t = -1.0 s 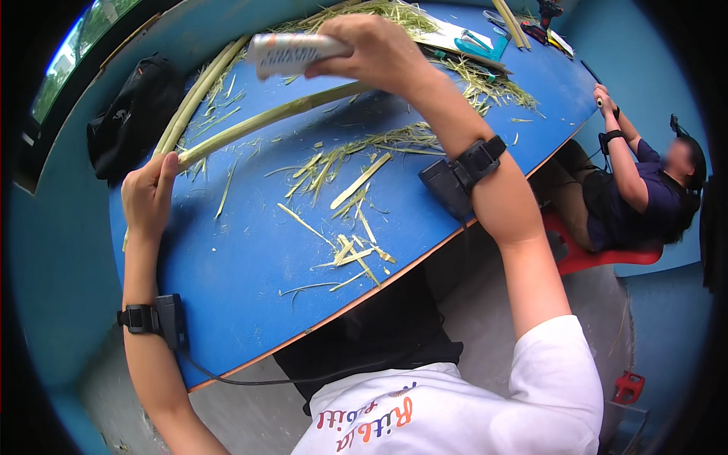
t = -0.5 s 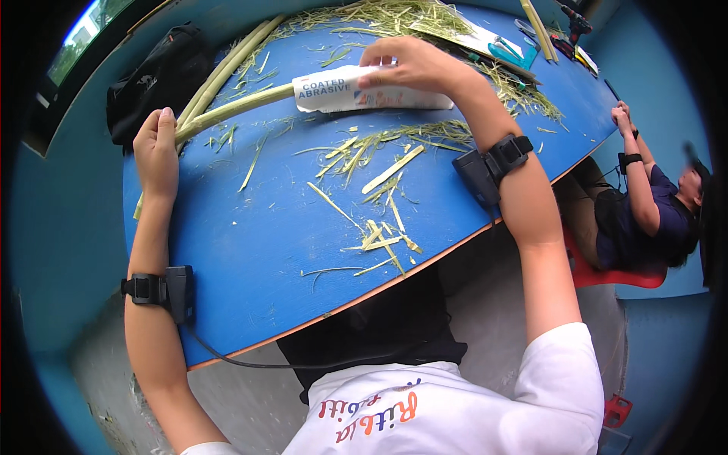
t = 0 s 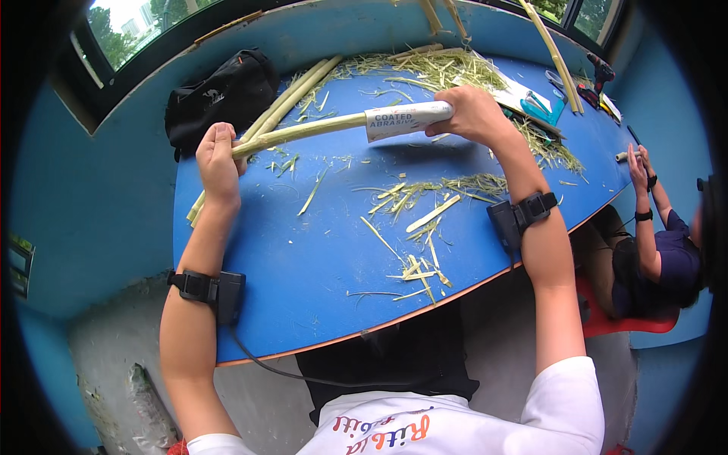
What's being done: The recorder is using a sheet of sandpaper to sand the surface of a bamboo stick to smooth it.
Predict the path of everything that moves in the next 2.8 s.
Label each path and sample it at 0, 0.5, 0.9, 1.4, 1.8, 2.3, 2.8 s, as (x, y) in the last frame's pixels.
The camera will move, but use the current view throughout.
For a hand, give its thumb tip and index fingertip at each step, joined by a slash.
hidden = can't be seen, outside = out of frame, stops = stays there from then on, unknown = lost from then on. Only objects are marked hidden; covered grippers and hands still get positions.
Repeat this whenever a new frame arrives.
green bamboo stick: (345, 122) (350, 123) (333, 136) (341, 112) (326, 128) (333, 110) (331, 123)
folded white-backed sandpaper sheet: (407, 119) (414, 119) (388, 134) (410, 112) (381, 131) (396, 114) (398, 131)
left hand: (224, 122)/(237, 138) (221, 125)/(234, 139) (258, 122)/(268, 145) (237, 108)/(249, 127) (248, 111)/(260, 133) (224, 109)/(236, 125) (210, 112)/(225, 130)
right hand: (435, 135)/(441, 115) (436, 135)/(446, 111) (416, 145)/(424, 123) (432, 121)/(439, 103) (413, 136)/(414, 117) (429, 122)/(430, 106) (428, 138)/(430, 124)

